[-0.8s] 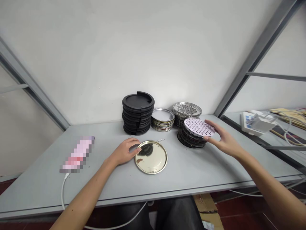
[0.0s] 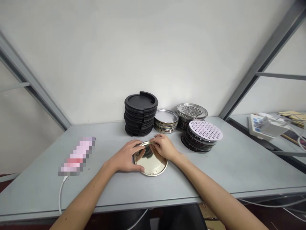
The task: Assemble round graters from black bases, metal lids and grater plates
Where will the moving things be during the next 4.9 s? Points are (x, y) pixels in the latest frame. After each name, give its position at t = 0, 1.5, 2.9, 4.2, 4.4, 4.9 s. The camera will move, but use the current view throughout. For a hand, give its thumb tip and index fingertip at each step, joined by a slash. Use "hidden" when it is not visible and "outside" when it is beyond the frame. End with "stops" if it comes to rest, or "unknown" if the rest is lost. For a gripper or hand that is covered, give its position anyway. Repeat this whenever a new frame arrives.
shiny gold metal lid: (151, 159) (172, 125) (166, 115) stops
left hand: (143, 172)/(146, 147) (135, 138)/(140, 138) (136, 141)/(141, 145) (136, 142)/(126, 124) (136, 143)/(129, 126) (134, 141)/(127, 126)
right hand: (154, 144)/(149, 144) (194, 127)/(190, 122) (165, 122)/(163, 124) (150, 139)/(151, 126) (146, 134)/(150, 121) (142, 136)/(144, 123)

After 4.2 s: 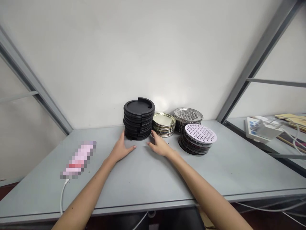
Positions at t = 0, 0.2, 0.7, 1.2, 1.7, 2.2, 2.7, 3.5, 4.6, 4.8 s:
shiny gold metal lid: (164, 119) (164, 119) (164, 119) (164, 119) (164, 119) (164, 119) (160, 119) (155, 120) (149, 120) (148, 120)
stack of black bases: (139, 118) (138, 118) (134, 119) (123, 120) stops
stack of plain metal lids: (164, 127) (164, 127) (164, 127) (164, 127) (164, 127) (163, 127) (160, 128) (154, 128) (149, 129) (149, 128)
left hand: (135, 145)/(125, 128) (135, 147)/(129, 130) (133, 144)/(127, 130) (126, 140)/(118, 130) (123, 139)/(117, 132) stops
right hand: (148, 142)/(149, 130) (144, 137)/(148, 125) (141, 139)/(142, 127) (130, 142)/(133, 129) (159, 133)/(158, 128) (167, 131)/(174, 125) (165, 132)/(170, 127) (165, 133)/(164, 128) (157, 140)/(157, 130) (156, 140)/(156, 130)

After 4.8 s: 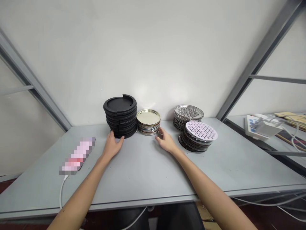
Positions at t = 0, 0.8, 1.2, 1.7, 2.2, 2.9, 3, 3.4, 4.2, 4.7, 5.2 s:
pale pink grater plate: (201, 131) (201, 131) (201, 131) (201, 131) (201, 131) (201, 131) (201, 131) (201, 131) (207, 134) (198, 130) (197, 130)
stack of perforated silver lids: (187, 116) (187, 116) (188, 116) (185, 116) (183, 116) (181, 116) (180, 117) (177, 117) (173, 118) stops
stack of dark metal grater plates: (196, 141) (196, 141) (196, 141) (196, 141) (196, 141) (196, 141) (196, 141) (196, 141) (198, 142) (192, 140) (189, 139)
left hand: (122, 136)/(118, 130) (122, 136)/(117, 130) (122, 136)/(117, 130) (122, 136)/(117, 130) (124, 139)/(120, 135) (170, 108)/(170, 109) (170, 108)/(169, 109) (168, 109)/(167, 110) (136, 135)/(138, 136) (137, 136)/(138, 137) (137, 138)/(139, 139)
right hand: (156, 137)/(156, 127) (221, 120)/(217, 121) (201, 120)/(198, 124) (198, 122)/(195, 123) unknown

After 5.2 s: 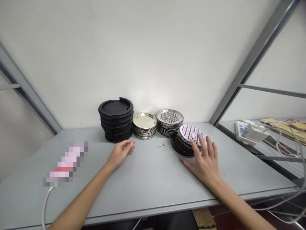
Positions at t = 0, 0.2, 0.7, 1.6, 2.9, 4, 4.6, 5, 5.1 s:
pale pink grater plate: (193, 135) (194, 134) (194, 133) (198, 122) (195, 121) stops
stack of dark metal grater plates: (185, 144) (185, 143) (185, 142) (192, 130) stops
small metal clip: (161, 146) (161, 146) (161, 146) (161, 146) (161, 146) (165, 142) (169, 141) stops
left hand: (133, 143)/(135, 143) (133, 142)/(134, 143) (133, 143)/(134, 143) (132, 143)/(134, 143) (132, 142)/(133, 143) (138, 145)/(140, 145) (135, 147)/(139, 147) stops
right hand: (184, 155)/(191, 139) (180, 151)/(179, 139) (181, 149)/(180, 137) (187, 136)/(186, 125) (210, 126)/(216, 122) (166, 142)/(165, 142) (169, 141)/(167, 141) (155, 136)/(149, 129) (149, 133)/(144, 127)

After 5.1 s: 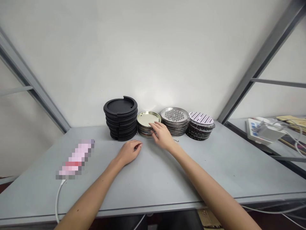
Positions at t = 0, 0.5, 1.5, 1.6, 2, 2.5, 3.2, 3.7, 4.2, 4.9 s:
shiny gold metal lid: (149, 119) (148, 120) (148, 148) (148, 150) (149, 153) stops
pale pink grater plate: (201, 118) (201, 118) (201, 118) (201, 118) (201, 118) (201, 118) (201, 118) (200, 118) (201, 115) (155, 138)
left hand: (141, 145)/(144, 145) (140, 145)/(144, 145) (139, 142)/(143, 140) (144, 149)/(146, 141) (146, 166)/(147, 144) (147, 158)/(147, 146) (146, 160)/(148, 148) (146, 161)/(148, 148) (146, 161)/(148, 147) (143, 153)/(144, 139)
right hand: (153, 131)/(148, 125) (150, 125)/(149, 125) (159, 156)/(157, 158) (158, 162)/(155, 163) (157, 154)/(155, 154) (160, 147)/(158, 149) (173, 134)/(169, 133) (199, 122)/(203, 118) (199, 121)/(202, 117) (161, 151)/(159, 141)

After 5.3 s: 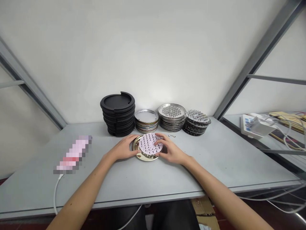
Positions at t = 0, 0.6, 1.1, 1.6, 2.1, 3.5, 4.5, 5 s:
pale pink grater plate: (151, 144) (150, 143) (144, 143) (144, 145) (146, 145) (147, 146) stops
left hand: (140, 151)/(142, 136) (140, 137)/(141, 141) (136, 136)/(135, 140) (134, 138)/(133, 143) (135, 141)/(133, 146) (140, 152)/(135, 150) stops
right hand: (157, 154)/(154, 146) (155, 156)/(154, 146) (158, 148)/(156, 141) (158, 149)/(156, 142) (157, 150)/(155, 142) (158, 147)/(153, 140) stops

